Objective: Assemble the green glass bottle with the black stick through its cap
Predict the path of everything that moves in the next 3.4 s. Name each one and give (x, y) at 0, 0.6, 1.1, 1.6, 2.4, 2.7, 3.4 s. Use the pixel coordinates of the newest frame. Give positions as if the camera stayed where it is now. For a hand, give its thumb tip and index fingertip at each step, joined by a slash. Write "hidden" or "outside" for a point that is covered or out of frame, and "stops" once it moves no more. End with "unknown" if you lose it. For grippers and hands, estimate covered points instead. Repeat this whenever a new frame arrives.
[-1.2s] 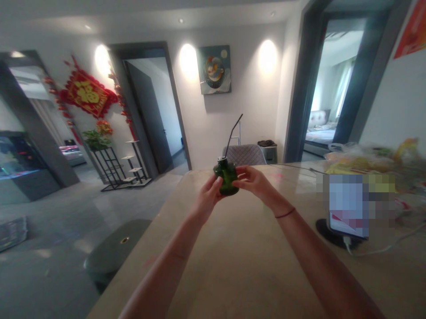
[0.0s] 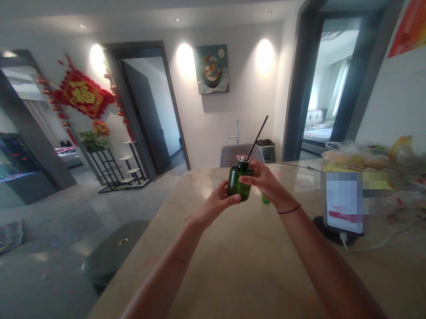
green glass bottle: (240, 183) (236, 181) (239, 183) (241, 181) (232, 177) (227, 176) (229, 196)
thin black stick: (257, 137) (248, 135) (238, 129) (238, 132) (221, 132) (208, 136) (228, 170)
left hand: (240, 196)/(239, 182) (243, 191)/(235, 181) (238, 193)/(242, 183) (241, 194)/(242, 182) (238, 187)/(227, 178) (234, 184)/(221, 175) (236, 206)/(226, 194)
right hand: (239, 180)/(237, 159) (240, 179)/(236, 159) (250, 179)/(236, 165) (246, 182)/(237, 167) (247, 168)/(238, 163) (240, 180)/(232, 168) (230, 203)/(228, 192)

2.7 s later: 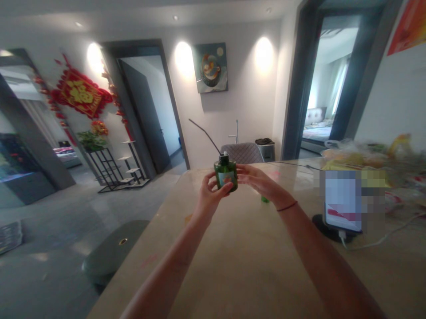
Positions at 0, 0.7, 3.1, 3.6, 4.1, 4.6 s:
green glass bottle: (226, 175) (228, 195) hidden (216, 192) (214, 190) (213, 190)
thin black stick: (206, 135) (227, 170) hidden (207, 173) (204, 172) (203, 171)
left hand: (233, 183)/(220, 174) (236, 205)/(225, 193) (226, 230)/(222, 218) (226, 230)/(223, 219) (212, 220)/(209, 207) (208, 219)/(204, 210)
right hand: (239, 179)/(230, 167) (229, 202)/(228, 191) unknown

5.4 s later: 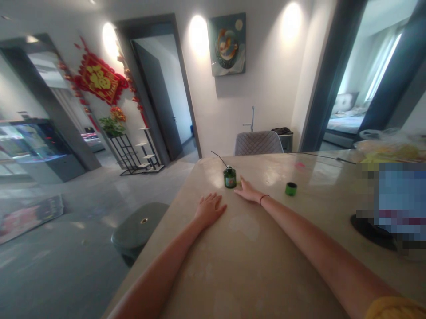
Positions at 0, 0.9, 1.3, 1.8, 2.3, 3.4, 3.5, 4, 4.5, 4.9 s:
thin black stick: (220, 158) (220, 158) (220, 157) (220, 154) (244, 134) (284, 196) stops
green bottle cap: (291, 189) (291, 189) (291, 189) (291, 189) (291, 189) (291, 189) (292, 189) (239, 159) (229, 159) (228, 162)
short white tube: hidden hidden hidden hidden (232, 156) (261, 201) stops
left hand: (226, 205)/(221, 197) (221, 201)/(225, 198) (223, 200)/(224, 206) stops
right hand: (235, 191)/(237, 176) (255, 189)/(247, 179) (228, 169)/(227, 168) (224, 167)/(224, 168) (237, 144)/(236, 146) (283, 189)/(283, 185) (289, 191)/(286, 187) (237, 165)/(239, 162) (225, 166)/(228, 164) (224, 169)/(228, 166)

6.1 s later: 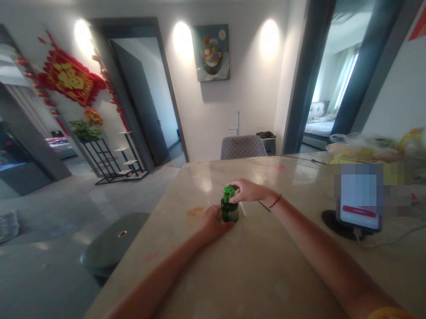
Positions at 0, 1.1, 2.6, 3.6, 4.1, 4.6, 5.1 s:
green glass bottle: (230, 210) (229, 208) (224, 194) (231, 191) (237, 192) (240, 186) (243, 181)
thin black stick: (264, 206) (264, 206) (249, 189) (251, 185) (253, 185) (252, 178) (253, 176)
green bottle cap: (229, 192) (229, 193) (224, 181) (231, 178) (236, 178) (240, 174) (242, 169)
short white tube: (243, 209) (243, 209) (247, 193) (251, 191) (252, 192) (251, 185) (251, 183)
left hand: (231, 223)/(225, 208) (232, 222)/(227, 209) (228, 218)/(228, 203) (231, 201)/(224, 196) (233, 201)/(228, 194) (238, 196)/(232, 194) (245, 193)/(244, 193)
right hand: (231, 203)/(226, 194) (241, 196)/(239, 190) (255, 198)/(252, 197) (255, 198)/(254, 202) (254, 198)/(252, 197) (251, 190)/(249, 191) (251, 187)/(250, 187)

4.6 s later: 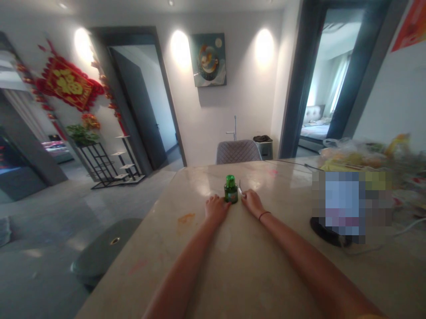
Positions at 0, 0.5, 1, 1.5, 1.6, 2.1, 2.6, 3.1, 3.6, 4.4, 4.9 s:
green glass bottle: (231, 193) (233, 188) (232, 183) (232, 183) (232, 183) (231, 183) (232, 184) (231, 193) (232, 200) (233, 209) (232, 209)
thin black stick: (240, 186) (242, 183) (251, 201) stops
green bottle cap: (230, 181) (233, 176) (232, 172) (232, 172) (232, 172) (230, 171) (232, 171) (231, 179) (231, 184) (232, 191) (232, 192)
left hand: (229, 202)/(225, 201) (237, 200)/(236, 200) (230, 198)/(230, 200) (217, 199)/(221, 224) (224, 203)/(227, 228) (228, 214)/(225, 207) (229, 215)/(228, 208) (230, 215)/(228, 208) (231, 216)/(226, 205) (236, 218)/(225, 201) (237, 218)/(225, 201)
right hand: (243, 197)/(242, 197) (243, 193)/(243, 193) (243, 193)/(245, 192) (256, 196)/(265, 217) (254, 197)/(264, 217) (228, 166)/(231, 167) (228, 175)/(232, 170) (228, 183)/(230, 181) (229, 189)/(232, 187) (227, 197)/(228, 184) (232, 199)/(225, 182)

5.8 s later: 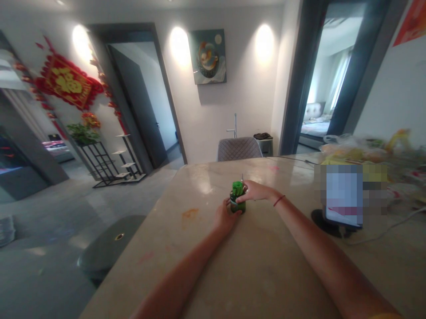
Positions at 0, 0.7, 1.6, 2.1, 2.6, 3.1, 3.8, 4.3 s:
green bottle cap: (238, 187) (240, 184) (241, 191) (243, 188) (243, 187) (242, 188) (243, 189) (246, 189)
right hand: (238, 203)/(234, 192) (236, 191)/(237, 185) (239, 183)/(249, 191) (243, 194)/(238, 185) (244, 195)/(237, 173) (242, 188)/(244, 186) (246, 187)/(248, 183) (250, 190)/(250, 181)

